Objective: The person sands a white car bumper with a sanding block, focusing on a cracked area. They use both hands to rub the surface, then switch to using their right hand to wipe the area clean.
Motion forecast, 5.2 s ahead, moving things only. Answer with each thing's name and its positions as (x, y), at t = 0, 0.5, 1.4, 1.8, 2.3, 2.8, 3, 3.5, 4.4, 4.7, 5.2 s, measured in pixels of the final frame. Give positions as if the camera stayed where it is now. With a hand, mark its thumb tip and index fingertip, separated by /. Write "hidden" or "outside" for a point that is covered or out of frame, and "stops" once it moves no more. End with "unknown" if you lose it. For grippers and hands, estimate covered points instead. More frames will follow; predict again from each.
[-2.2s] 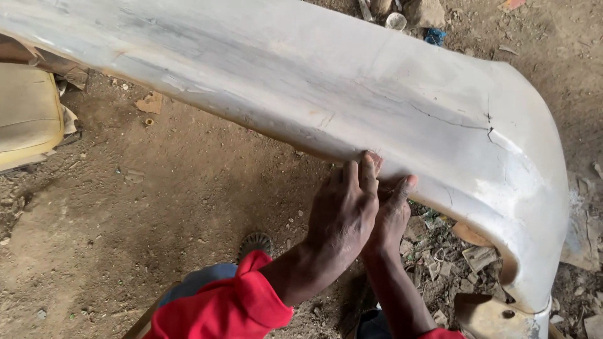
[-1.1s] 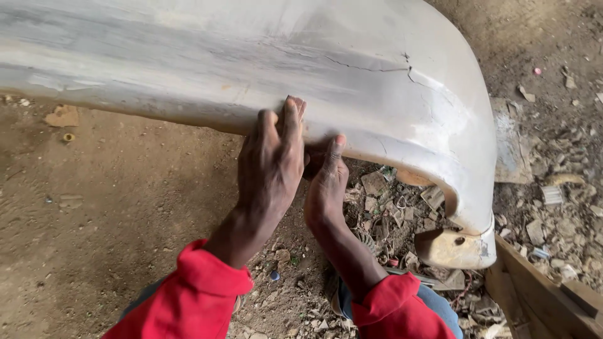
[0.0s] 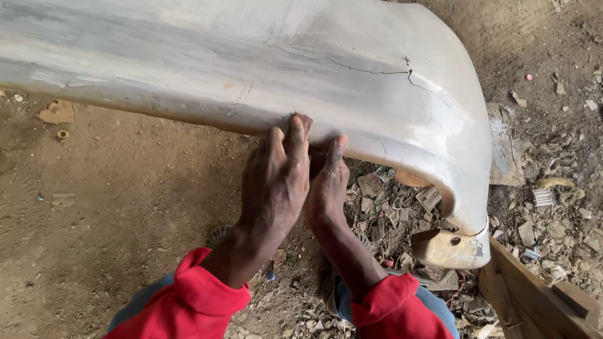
small reddish-brown sanding block: (303, 125) (286, 111) (301, 126) (300, 125) (306, 134) (301, 121) (277, 99) (284, 113) (313, 137) (312, 130) (294, 115)
left hand: (304, 146)/(297, 120) (287, 134)/(278, 106) (308, 144)/(295, 119) (307, 141)/(295, 118) (308, 153)/(296, 130) (303, 141)/(293, 115) (276, 123)/(271, 95) (283, 134)/(281, 106) (315, 159)/(308, 135) (315, 149)/(308, 123) (299, 134)/(290, 107)

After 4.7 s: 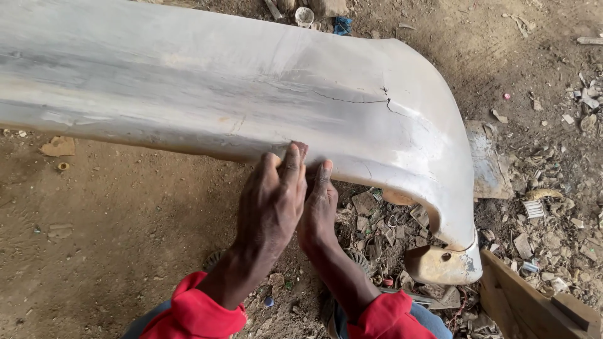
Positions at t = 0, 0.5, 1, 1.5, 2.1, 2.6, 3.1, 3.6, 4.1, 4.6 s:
small reddish-brown sanding block: (299, 152) (282, 139) (254, 130) (269, 131) (274, 132) (281, 128) (279, 123) (280, 126) (282, 129) (323, 133)
left hand: (302, 169)/(295, 145) (287, 156)/(278, 132) (250, 151)/(244, 117) (256, 145)/(265, 119) (270, 140)/(275, 128) (282, 134)/(281, 119) (277, 133)/(277, 119) (272, 137)/(280, 120) (267, 139)/(283, 123) (317, 141)/(310, 97)
right hand: (328, 163)/(290, 176) (325, 166)/(290, 181) (324, 194)/(293, 197) (315, 206)/(291, 209) (316, 200)/(285, 209) (318, 196)/(291, 216) (319, 195)/(294, 218) (318, 198)/(293, 218) (320, 194)/(296, 220) (318, 195)/(297, 222)

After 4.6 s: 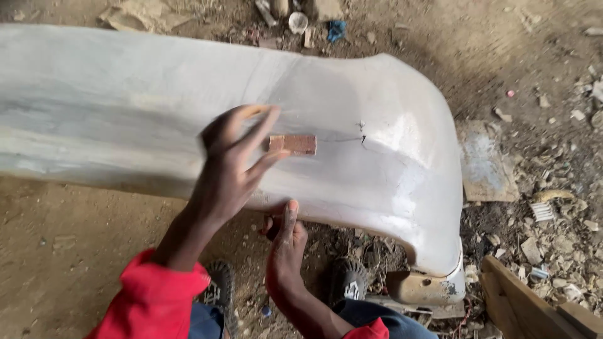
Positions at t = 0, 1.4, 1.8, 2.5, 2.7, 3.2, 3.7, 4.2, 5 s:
small reddish-brown sanding block: (292, 144) (270, 137) (286, 136) (292, 136) (241, 124) (294, 139) (261, 126) (195, 107) (206, 114)
left hand: (287, 152)/(276, 109) (221, 175)/(236, 179) (223, 169)/(237, 174) (227, 170)/(240, 174) (229, 174)/(241, 175) (218, 172)/(232, 175) (228, 173)/(242, 177) (227, 176)/(238, 182) (234, 182)/(242, 184)
right hand: (295, 204)/(276, 232) (280, 150)/(268, 144) (293, 149)/(282, 139) (300, 149)/(289, 144) (247, 134)/(234, 125) (301, 151)/(288, 144) (270, 135)/(253, 130) (205, 117)/(188, 103) (216, 123)/(203, 116)

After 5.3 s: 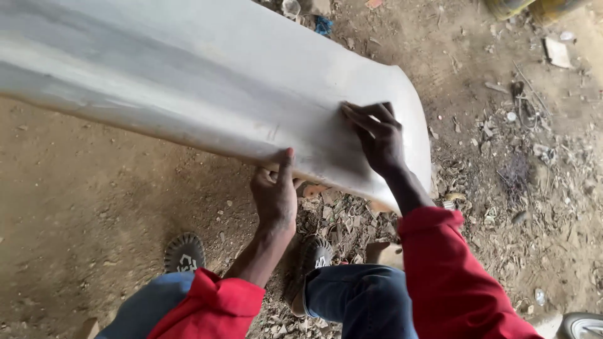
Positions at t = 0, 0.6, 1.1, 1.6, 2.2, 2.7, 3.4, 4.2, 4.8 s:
small reddish-brown sanding block: (349, 109) (363, 119) (320, 100) (276, 93) (301, 117) (345, 147) (330, 136) (335, 143) (317, 148)
left hand: (291, 152)/(283, 156) (291, 151)/(283, 155) (286, 153)/(277, 153) (290, 151)/(282, 149) (289, 149)/(283, 151) (288, 150)/(282, 154) (288, 155)/(282, 159) (288, 156)/(281, 159) (275, 156)/(275, 155)
right hand: (351, 121)/(343, 111) (366, 131)/(360, 122) (325, 113)/(317, 102) (279, 104)/(272, 97) (301, 129)/(295, 121) (350, 157)/(342, 149) (338, 146)/(326, 139) (342, 154)/(330, 147) (325, 158)/(312, 151)

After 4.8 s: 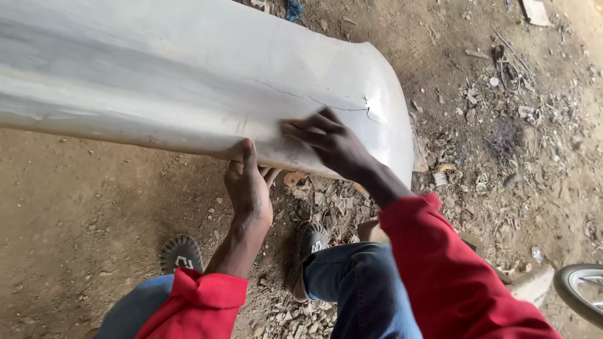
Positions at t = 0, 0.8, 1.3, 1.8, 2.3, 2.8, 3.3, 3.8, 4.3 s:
small reddish-brown sanding block: (288, 127) (333, 146) (271, 135) (278, 133) (343, 145) (330, 148) (284, 133) (271, 131) (329, 147)
left hand: (246, 140)/(250, 140) (240, 134)/(245, 140) (240, 128)/(247, 134) (245, 121)/(249, 133) (240, 123)/(245, 129) (242, 120)/(247, 129) (242, 121)/(250, 129) (242, 117)/(251, 126) (236, 118)/(247, 129)
right hand: (298, 136)/(284, 130) (344, 159)/(332, 152) (280, 154)/(270, 138) (288, 149)/(279, 141) (345, 156)/(339, 149) (338, 159)/(329, 152) (291, 148)/(283, 138) (280, 142)/(268, 137) (341, 160)/(330, 154)

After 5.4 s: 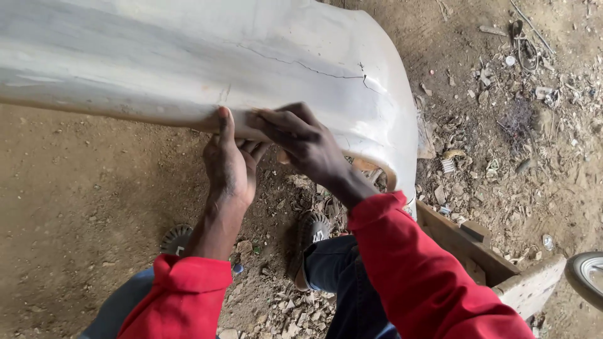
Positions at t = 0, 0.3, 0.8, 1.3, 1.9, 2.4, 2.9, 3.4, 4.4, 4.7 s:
small reddish-brown sanding block: (256, 118) (319, 130) (230, 113) (214, 103) (300, 118) (313, 121) (263, 116) (319, 131) (296, 126) (349, 135)
left hand: (220, 110)/(239, 115) (217, 108)/(237, 117) (189, 118)/(237, 109) (188, 121)/(236, 109) (191, 110)/(236, 108) (199, 111)/(232, 113) (200, 116)/(236, 108) (195, 109)/(229, 109) (191, 105)/(223, 107) (194, 103)/(228, 107)
right hand: (270, 156)/(259, 121) (331, 142)/(320, 136) (243, 133)/(231, 116) (317, 134)/(306, 127) (312, 132)/(297, 126) (325, 138)/(313, 131) (271, 137)/(265, 121) (326, 144)/(317, 137) (312, 138)/(295, 132) (360, 146)/(351, 140)

